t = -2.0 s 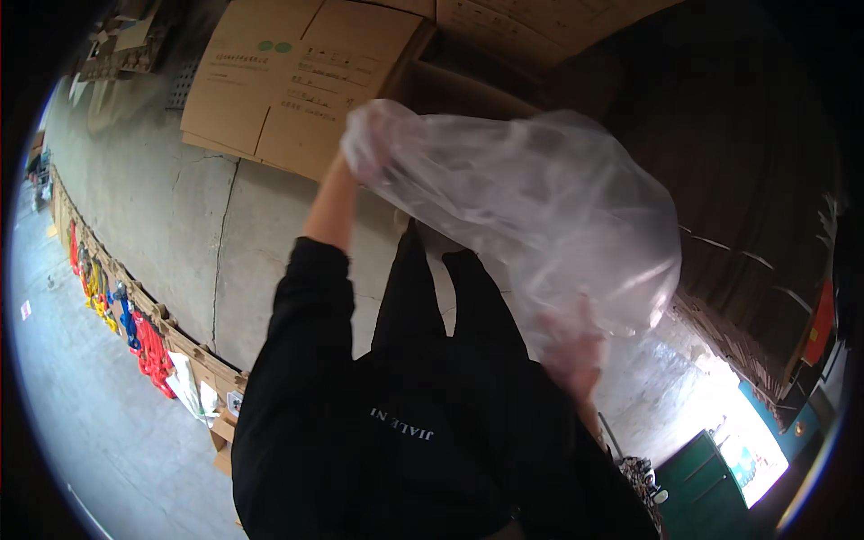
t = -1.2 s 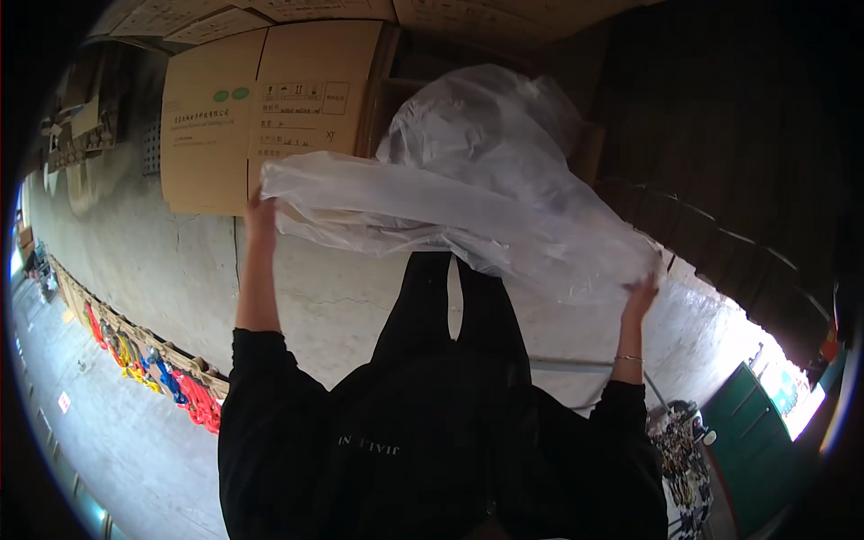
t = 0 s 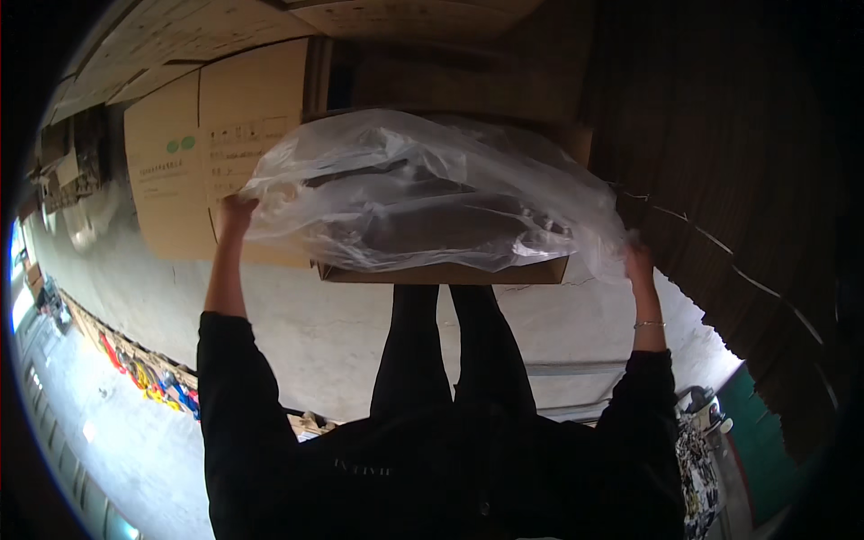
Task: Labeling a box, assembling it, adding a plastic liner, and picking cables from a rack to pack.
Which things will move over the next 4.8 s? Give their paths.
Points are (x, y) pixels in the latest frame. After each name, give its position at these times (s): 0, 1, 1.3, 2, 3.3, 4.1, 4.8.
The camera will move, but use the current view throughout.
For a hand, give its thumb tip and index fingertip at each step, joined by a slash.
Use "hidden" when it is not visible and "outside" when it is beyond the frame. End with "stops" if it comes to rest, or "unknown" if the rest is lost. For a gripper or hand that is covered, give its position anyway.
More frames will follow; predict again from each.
clear plastic liner bag: (432, 192) (444, 182) (439, 173) (439, 190) (431, 199) (438, 199) (437, 209)
left hand: (260, 195)/(252, 187) (262, 223)/(265, 218) (278, 222)/(299, 234) (313, 273)/(318, 277) (277, 235)/(276, 217) (271, 148)/(273, 138) (424, 181)/(422, 166)
right hand: (632, 248)/(634, 249) (607, 235)/(597, 233) (614, 224)/(594, 233) (584, 266)/(576, 263) (613, 203)/(608, 195) (644, 194)/(649, 186) (485, 199)/(491, 182)

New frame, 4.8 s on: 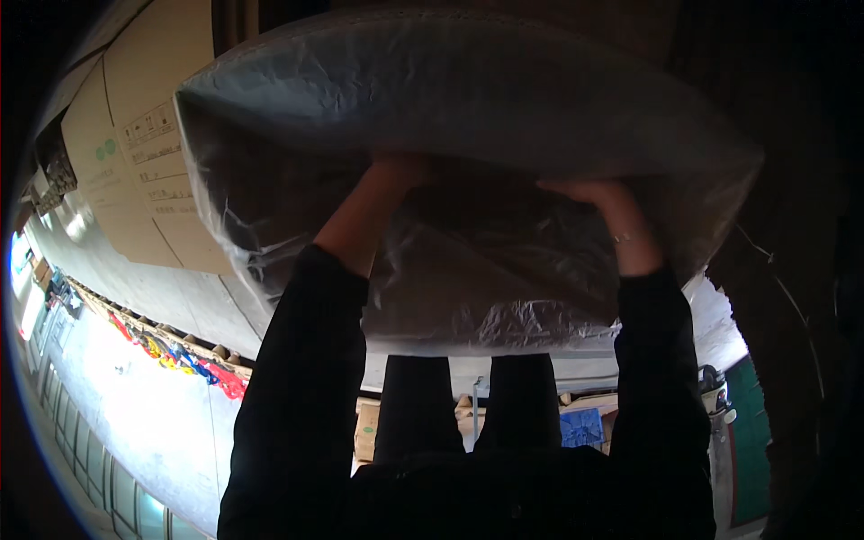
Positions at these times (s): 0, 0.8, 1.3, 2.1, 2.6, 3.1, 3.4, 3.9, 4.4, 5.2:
clear plastic liner bag: (466, 196) (456, 180) (467, 177) (575, 270) stops
left hand: (443, 144)/(440, 117) (444, 155)/(432, 138) (443, 153)/(431, 122) (388, 325)/(386, 294) (435, 424)/(436, 419) (449, 426)/(447, 420) (416, 459)/(411, 452) (443, 467)/(449, 459) outside outside
right hand: (543, 178)/(551, 147) (539, 160)/(549, 128) (523, 170)/(534, 135) (568, 261)/(564, 247) (443, 380)/(434, 367) (358, 402)/(357, 393) (306, 406)/(302, 399) (310, 416)/(307, 413) (440, 532)/(448, 539) outside

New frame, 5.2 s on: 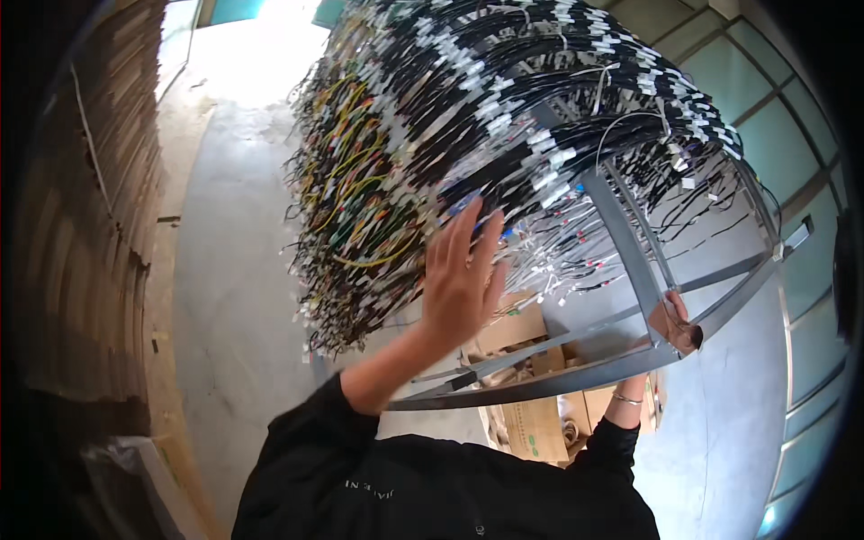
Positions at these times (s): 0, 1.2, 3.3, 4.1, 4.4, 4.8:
left hand: (497, 257)/(496, 214) (607, 153)/(591, 121) unknown
right hand: (652, 306)/(674, 300) (670, 320)/(658, 301) (534, 392)/(534, 382) (539, 328)/(536, 326) (536, 267)/(532, 263) (569, 194)/(570, 191)

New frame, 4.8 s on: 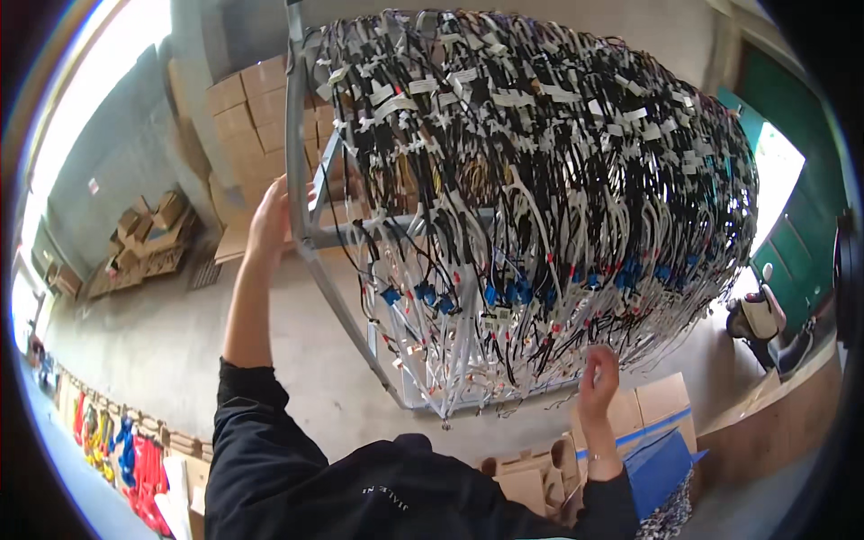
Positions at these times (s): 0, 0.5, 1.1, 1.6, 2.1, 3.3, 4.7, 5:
bundle of black cables with blue connectors: hidden (409, 153) (379, 154) (390, 165) (322, 169) (322, 169) (353, 188) (363, 189)
left hand: (273, 179)/(293, 173) (317, 192)/(304, 176) (312, 192)/(299, 174) (311, 193)/(304, 179) (287, 195)/(289, 184) (300, 183)/(306, 174) (309, 190)/(302, 195) (292, 166)/(296, 172)
right hand: (593, 366)/(593, 352) (428, 86)/(456, 62) (339, 166)/(367, 161) (371, 143)/(385, 149) (378, 67)/(405, 83) (370, 133)/(371, 131) (391, 161)/(391, 160) (371, 184)/(384, 185)

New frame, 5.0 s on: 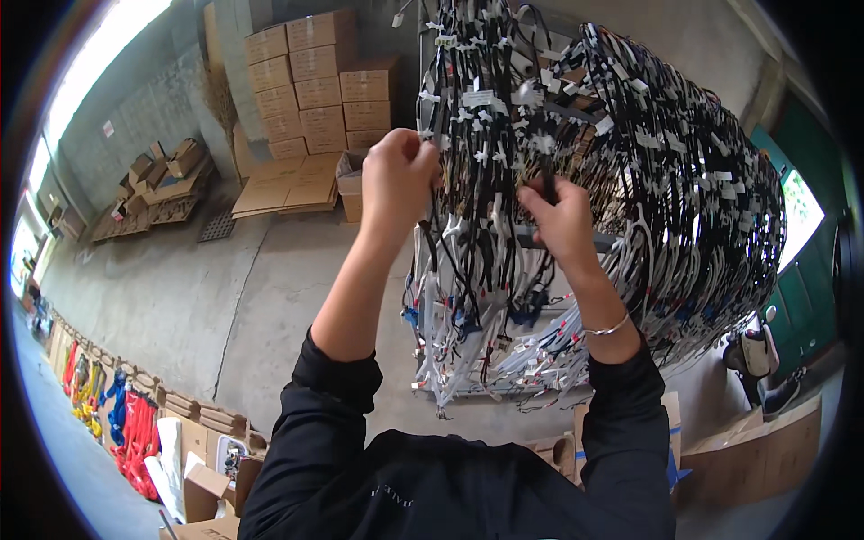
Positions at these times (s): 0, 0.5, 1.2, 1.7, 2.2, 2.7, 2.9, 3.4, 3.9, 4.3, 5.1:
bundle of black cables with blue connectors: (486, 182) (489, 177) (587, 166) (595, 168) (615, 136) (651, 116) (646, 122) (617, 124) (664, 108) (675, 113) (624, 126)
left hand: (434, 144)/(433, 151) (438, 149)/(445, 148) (494, 205)/(471, 195) (457, 163)/(465, 165) (492, 190)/(472, 185) (464, 161)/(452, 140) (474, 161)/(467, 158) (567, 124)/(564, 112) (507, 191)/(478, 156) (475, 176)/(480, 155) (431, 144)/(476, 112)
right hand: (520, 188)/(525, 190) (508, 186)/(521, 191) (605, 176)/(556, 131) (612, 172)/(577, 129) (623, 108)/(568, 95) (656, 59)/(598, 40) (650, 69)/(592, 47) (629, 107)/(588, 100) (665, 86)/(629, 79) (678, 89)/(640, 77) (644, 131)/(621, 134)

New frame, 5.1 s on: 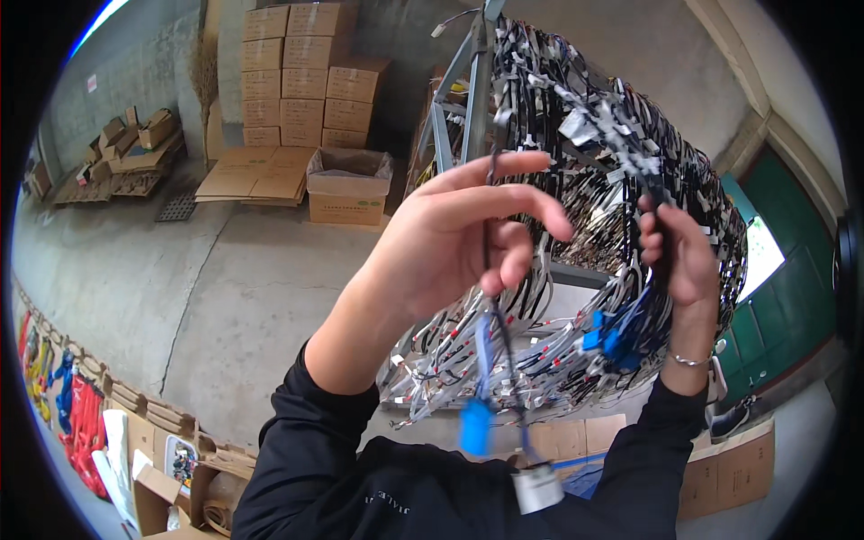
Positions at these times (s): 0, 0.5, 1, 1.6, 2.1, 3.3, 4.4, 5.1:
bundle of black cables with blue connectors: (653, 202) (572, 228) (553, 229) (541, 237) (538, 236) (528, 235) (516, 241) (525, 242)
left hand: (520, 196)/(553, 171) (561, 179)/(555, 189) (521, 177)/(526, 188) (549, 202)/(540, 212) (546, 215)/(545, 215) (542, 203)/(545, 220) (546, 208)/(557, 224) (558, 214)/(547, 220)
right hand: (664, 207)/(642, 203) (571, 256)/(565, 249) (556, 255)/(543, 250) (557, 255)/(537, 247) (563, 256)/(544, 245) (569, 249)/(539, 249) (573, 251)/(550, 262) (576, 255)/(570, 237)

